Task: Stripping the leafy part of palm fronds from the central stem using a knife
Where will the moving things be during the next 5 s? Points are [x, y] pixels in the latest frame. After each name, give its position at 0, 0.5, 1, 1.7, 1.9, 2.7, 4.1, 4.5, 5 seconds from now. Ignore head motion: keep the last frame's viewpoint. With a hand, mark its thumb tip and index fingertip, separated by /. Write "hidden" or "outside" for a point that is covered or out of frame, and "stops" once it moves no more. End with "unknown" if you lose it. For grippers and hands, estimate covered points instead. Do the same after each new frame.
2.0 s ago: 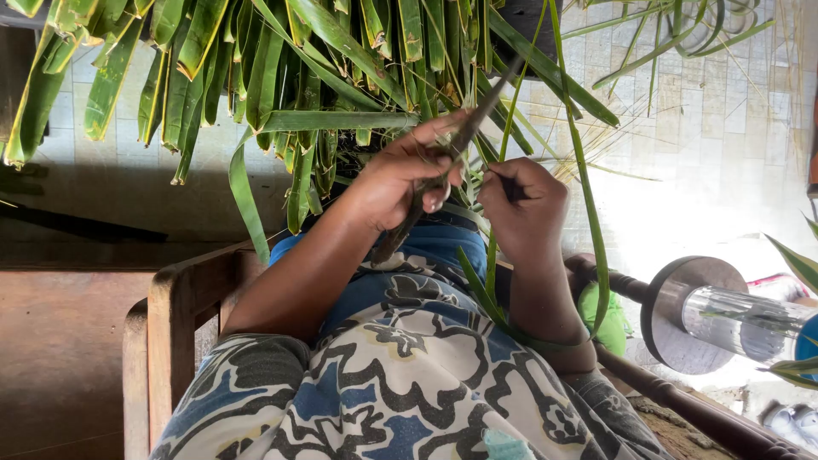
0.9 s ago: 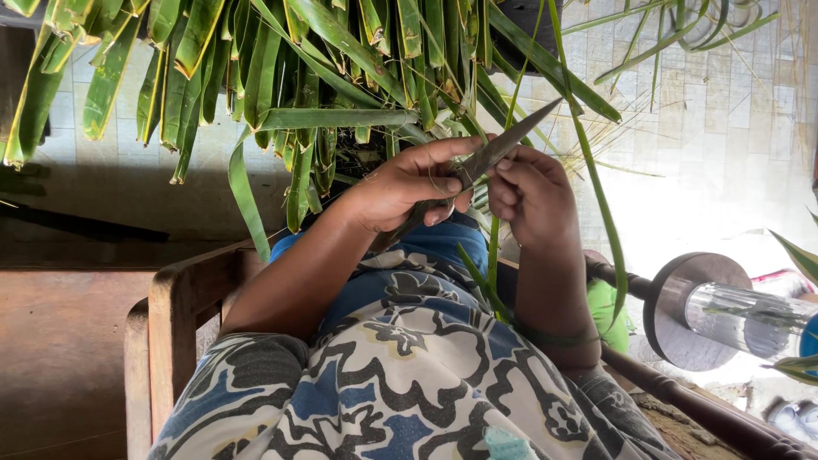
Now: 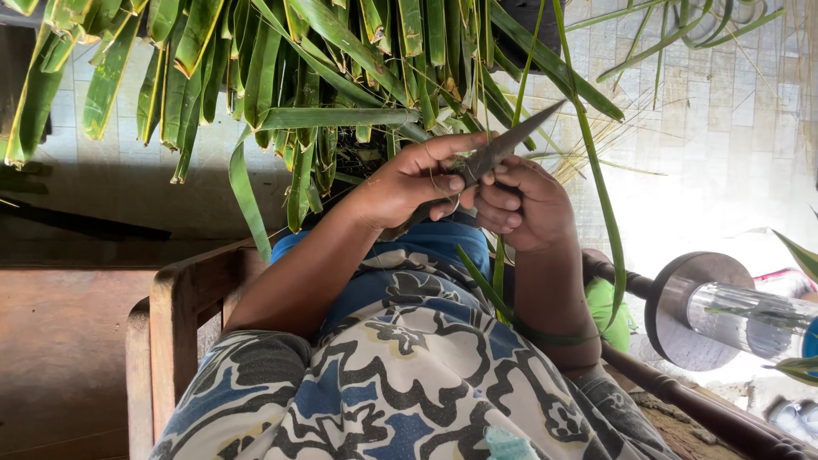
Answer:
pointed knife with dark handle: [470, 170] [432, 128] [465, 163] [453, 150] [450, 147] [441, 137] [476, 166] [464, 158] [454, 147]
thin palm leaflet midrib: [486, 125] [469, 134] [472, 119] [475, 132] [475, 132] [471, 127] [483, 123] [479, 124] [474, 134]
left hand: [463, 183]/[488, 136] [429, 143]/[439, 84] [459, 175]/[478, 126] [451, 159]/[467, 104] [447, 155]/[461, 101] [435, 147]/[448, 93] [469, 182]/[486, 125] [460, 172]/[472, 119] [448, 157]/[457, 107]
right hand: [500, 173]/[487, 181] [489, 170]/[479, 178] [493, 154]/[488, 147] [491, 157]/[488, 146] [493, 158]/[487, 149] [496, 161]/[486, 151] [504, 159]/[496, 155] [497, 162]/[496, 149] [488, 169]/[486, 156]

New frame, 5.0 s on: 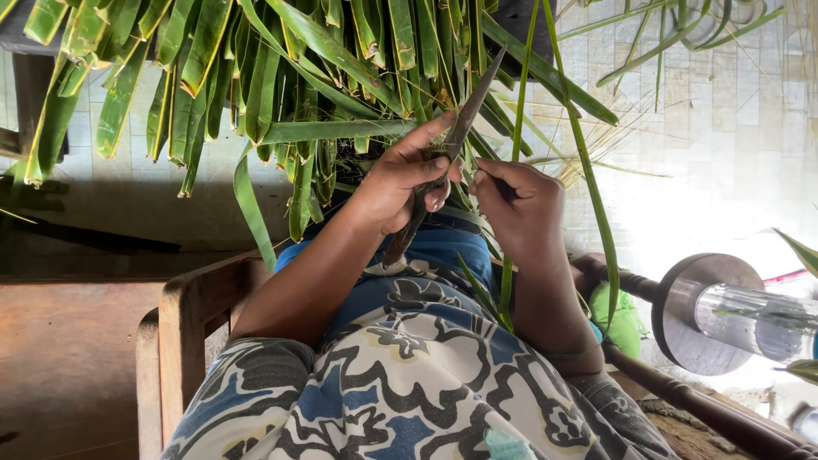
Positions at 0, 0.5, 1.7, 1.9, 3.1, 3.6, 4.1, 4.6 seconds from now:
pointed knife with dark handle: [450, 153] [431, 136] [458, 169] [465, 170] [418, 134] [437, 150] [405, 121] [456, 163]
left hand: [444, 163]/[452, 115] [428, 147]/[434, 98] [456, 180]/[468, 137] [460, 186]/[474, 139] [419, 142]/[424, 101] [434, 165]/[444, 115] [403, 140]/[405, 95] [448, 175]/[463, 131]
right hand: [482, 173]/[481, 161] [486, 171]/[483, 160] [490, 152]/[489, 144] [498, 152]/[492, 148] [481, 160]/[480, 152] [479, 161]/[481, 150] [476, 165]/[479, 152] [484, 158]/[491, 147]

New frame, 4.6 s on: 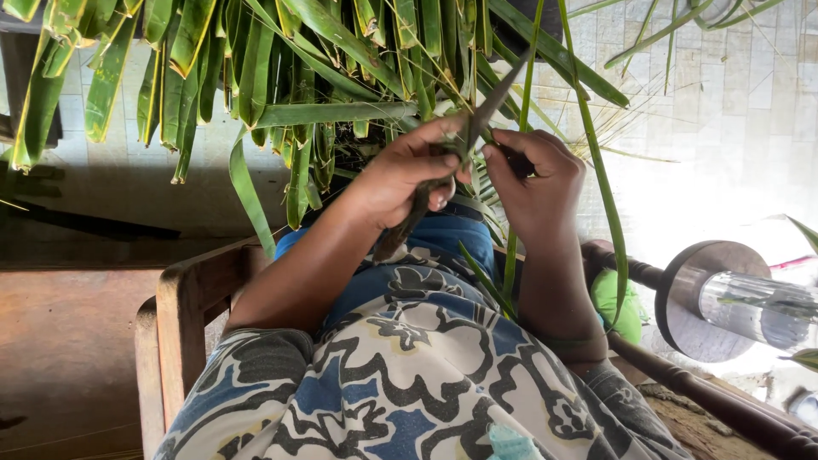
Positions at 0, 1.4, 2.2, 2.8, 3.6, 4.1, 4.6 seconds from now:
pointed knife with dark handle: [460, 149] [470, 169] [450, 133] [417, 104] [462, 155] [449, 141] [431, 130]
thin palm leaflet midrib: [470, 112] [476, 121] [461, 122] [451, 127] [472, 112] [458, 121] [453, 130]
left hand: [451, 162]/[467, 116] [461, 185]/[489, 133] [449, 147]/[460, 104] [417, 119]/[423, 69] [455, 169]/[473, 119] [446, 153]/[459, 106] [428, 137]/[436, 90]
right hand: [490, 144]/[497, 133] [498, 163]/[487, 174] [480, 151]/[474, 160] [470, 156]/[464, 171] [485, 142]/[476, 143] [475, 148]/[472, 142] [468, 155]/[465, 147]

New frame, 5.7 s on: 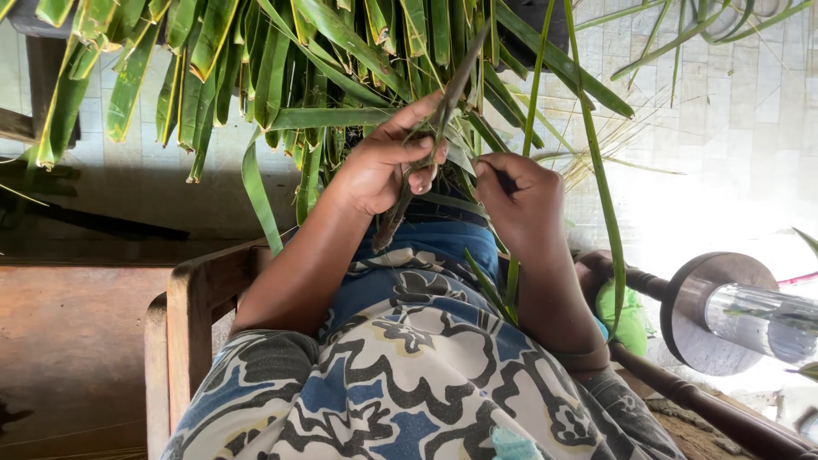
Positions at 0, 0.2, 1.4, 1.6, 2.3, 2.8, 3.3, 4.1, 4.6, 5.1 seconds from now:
pointed knife with dark handle: [437, 130] [420, 113] [464, 159] [474, 165] [451, 138] [449, 139] [463, 160] [440, 138] [470, 170] [468, 174]
thin palm leaflet midrib: [461, 135] [456, 133] [470, 120] [477, 122] [468, 137] [465, 134] [461, 114] [465, 132] [478, 125] [483, 129]
left hand: [428, 144]/[441, 95] [416, 134]/[421, 80] [457, 173]/[477, 124] [473, 179]/[491, 125] [444, 154]/[453, 106] [445, 153]/[456, 105] [456, 176]/[476, 123] [433, 156]/[453, 109] [462, 187]/[488, 140] [457, 188]/[487, 149]
right hand: [481, 168]/[473, 166] [483, 168]/[473, 167] [494, 157]/[490, 147] [498, 154]/[491, 150] [488, 164]/[485, 154] [487, 164]/[486, 155] [491, 161]/[488, 154] [491, 155]/[479, 150] [499, 152]/[484, 164] [503, 171]/[491, 171]

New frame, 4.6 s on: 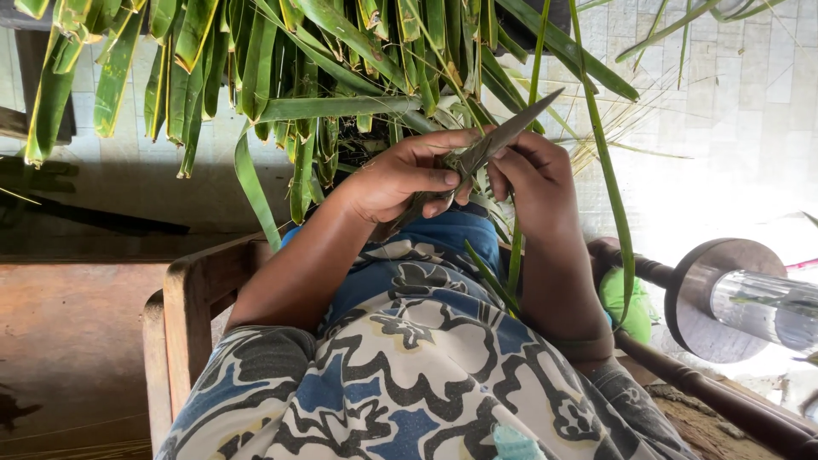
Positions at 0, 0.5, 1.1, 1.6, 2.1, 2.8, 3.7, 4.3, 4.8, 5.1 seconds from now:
pointed knife with dark handle: [467, 162] [464, 167] [466, 143] [430, 116] [455, 144] [419, 108] [360, 87] [466, 155] [446, 133] [464, 154]
thin palm leaflet midrib: [473, 115] [478, 119] [474, 114] [458, 130] [453, 106] [451, 126] [456, 100] [459, 112] [443, 97] [458, 108]
left hand: [458, 180]/[484, 130] [453, 181]/[483, 141] [459, 159]/[477, 112] [428, 140]/[442, 90] [449, 160]/[469, 110] [415, 132]/[426, 78] [366, 86]/[350, 34] [458, 172]/[484, 122] [441, 149]/[456, 101] [460, 167]/[483, 116]
right hand: [496, 143]/[480, 156] [500, 162]/[488, 163] [493, 157]/[479, 165] [478, 163]/[466, 154] [480, 152]/[478, 137] [476, 162]/[470, 140] [502, 144]/[489, 131] [478, 141]/[471, 148] stops

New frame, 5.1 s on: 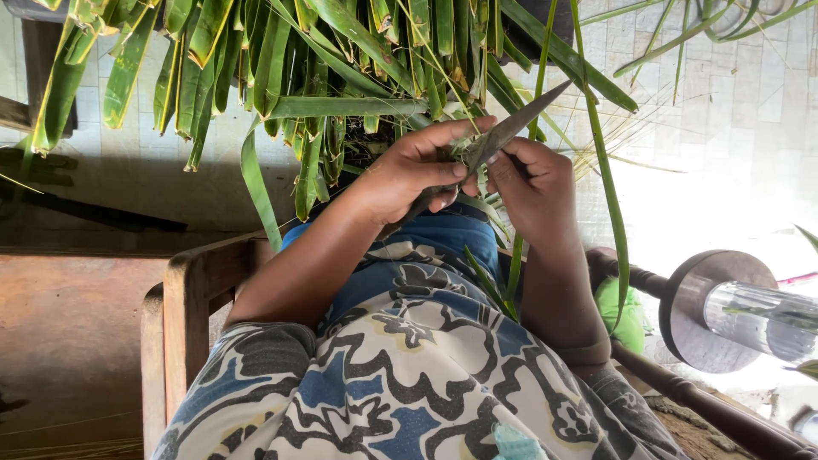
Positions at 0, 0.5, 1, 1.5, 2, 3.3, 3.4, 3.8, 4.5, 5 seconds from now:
pointed knife with dark handle: [470, 157] [459, 150] [417, 110] [454, 137] [450, 134] [473, 166] [473, 173] [469, 183] [424, 113] [450, 146]
thin palm leaflet midrib: [467, 112] [458, 114] [456, 126] [463, 109] [459, 105] [471, 115] [474, 118] [472, 131] [460, 133] [461, 109]
left hand: [466, 170]/[491, 120] [452, 163]/[470, 114] [418, 127]/[425, 77] [447, 156]/[459, 99] [445, 151]/[458, 93] [468, 180]/[493, 126] [466, 185]/[497, 133] [459, 196]/[495, 158] [424, 129]/[437, 75] [442, 162]/[463, 114]
right hand: [490, 147]/[479, 152] [484, 153]/[477, 151] [480, 162]/[474, 153] [494, 151]/[480, 151] [494, 153]/[481, 153] [502, 145]/[486, 160] [506, 152]/[488, 146] [501, 175]/[495, 191] [479, 161]/[477, 174] [484, 155]/[473, 164]

